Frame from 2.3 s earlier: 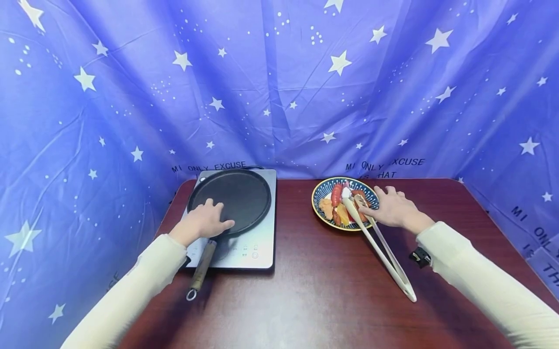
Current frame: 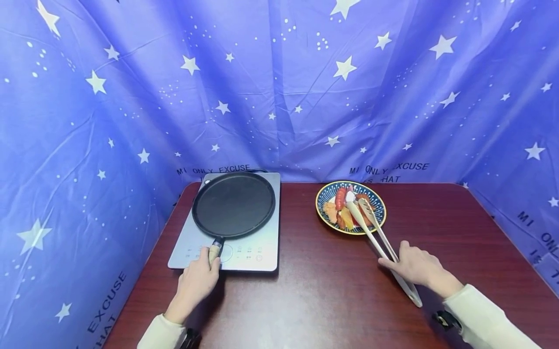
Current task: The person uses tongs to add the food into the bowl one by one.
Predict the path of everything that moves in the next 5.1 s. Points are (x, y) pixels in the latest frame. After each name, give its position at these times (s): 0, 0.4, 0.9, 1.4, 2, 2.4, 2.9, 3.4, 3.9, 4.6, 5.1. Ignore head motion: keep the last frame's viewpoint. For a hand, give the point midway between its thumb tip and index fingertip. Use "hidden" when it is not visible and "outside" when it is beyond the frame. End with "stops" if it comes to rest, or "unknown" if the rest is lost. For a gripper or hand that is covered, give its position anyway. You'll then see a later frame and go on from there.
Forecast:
cream kitchen tongs: (383, 247) (382, 247) (382, 239) (394, 228) (393, 235) (395, 236) (400, 234) (395, 232) (394, 229) (401, 223) (400, 231)
right hand: (400, 261) (398, 266) (401, 258) (410, 247) (413, 250) (417, 252) (424, 249) (417, 245) (418, 243) (418, 236) (421, 244)

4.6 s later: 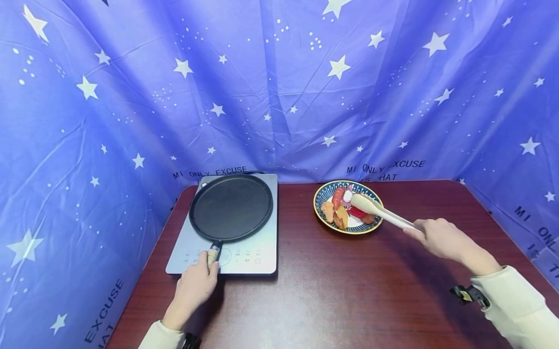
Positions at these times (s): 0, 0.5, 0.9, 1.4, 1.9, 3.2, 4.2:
cream kitchen tongs: (399, 221) (398, 229) (392, 227) (389, 231) (395, 227) (401, 225) (396, 226)

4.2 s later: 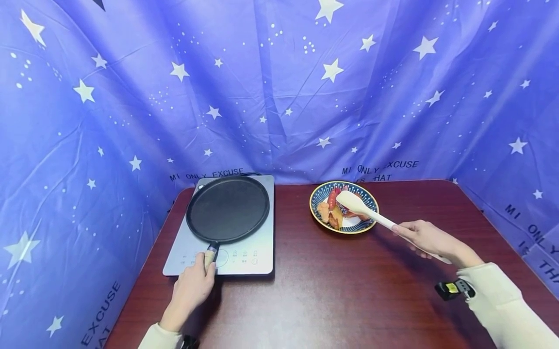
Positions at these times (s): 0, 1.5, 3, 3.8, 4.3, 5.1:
cream kitchen tongs: (390, 225) (383, 224) (301, 217) (279, 221) (269, 220) (257, 217)
red meat slice: (346, 208) (337, 204) (252, 194) (237, 200) (230, 204) (220, 203)
right hand: (402, 234) (396, 234) (317, 228) (293, 230) (284, 230) (273, 225)

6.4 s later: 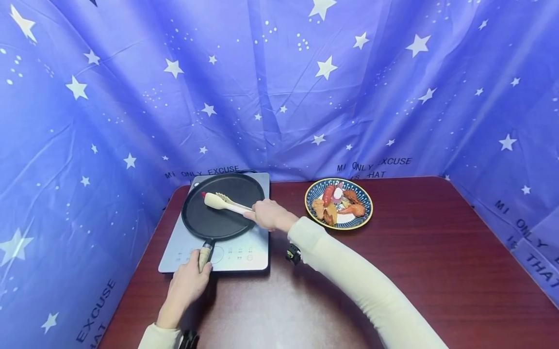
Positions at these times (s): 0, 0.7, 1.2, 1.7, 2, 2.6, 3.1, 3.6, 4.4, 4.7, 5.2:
cream kitchen tongs: (242, 209) (239, 208) (236, 207) (235, 207) (239, 203) (275, 199) (307, 200) (335, 203) (345, 207) (348, 209) (350, 210)
right hand: (256, 219) (253, 217) (251, 215) (251, 215) (255, 212) (290, 208) (324, 210) (346, 206) (363, 217) (366, 220) (369, 226)

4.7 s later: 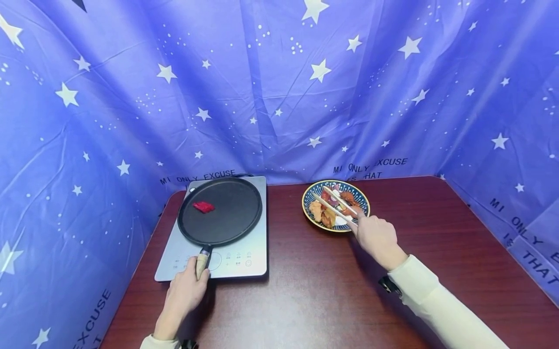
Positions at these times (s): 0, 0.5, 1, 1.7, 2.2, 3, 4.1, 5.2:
cream kitchen tongs: (345, 210) (347, 212) (349, 215) (343, 224) (342, 222) (347, 225) (355, 218) (327, 209)
golden fried chicken piece: (315, 209) (315, 209) (315, 209) (315, 209) (315, 209) (315, 213) (320, 201) (286, 192)
right hand: (364, 222) (366, 227) (366, 229) (361, 237) (363, 236) (367, 237) (372, 232) (342, 222)

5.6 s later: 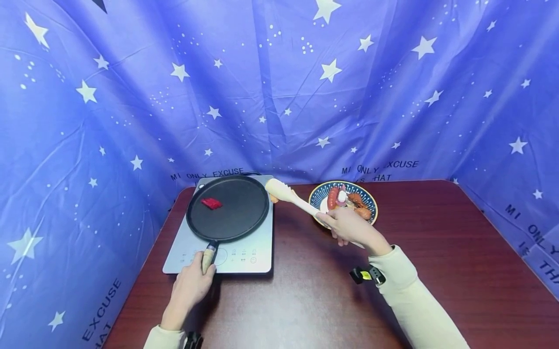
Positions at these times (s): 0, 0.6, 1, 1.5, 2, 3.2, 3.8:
cream kitchen tongs: (314, 211) (294, 215) (286, 215) (281, 216) (277, 214) (271, 212) (267, 210)
golden fried chicken piece: (274, 197) (258, 204) (252, 206) (248, 207) (246, 206) (241, 204) (238, 203)
right hand: (331, 224) (311, 227) (302, 227) (296, 227) (291, 226) (284, 224) (281, 221)

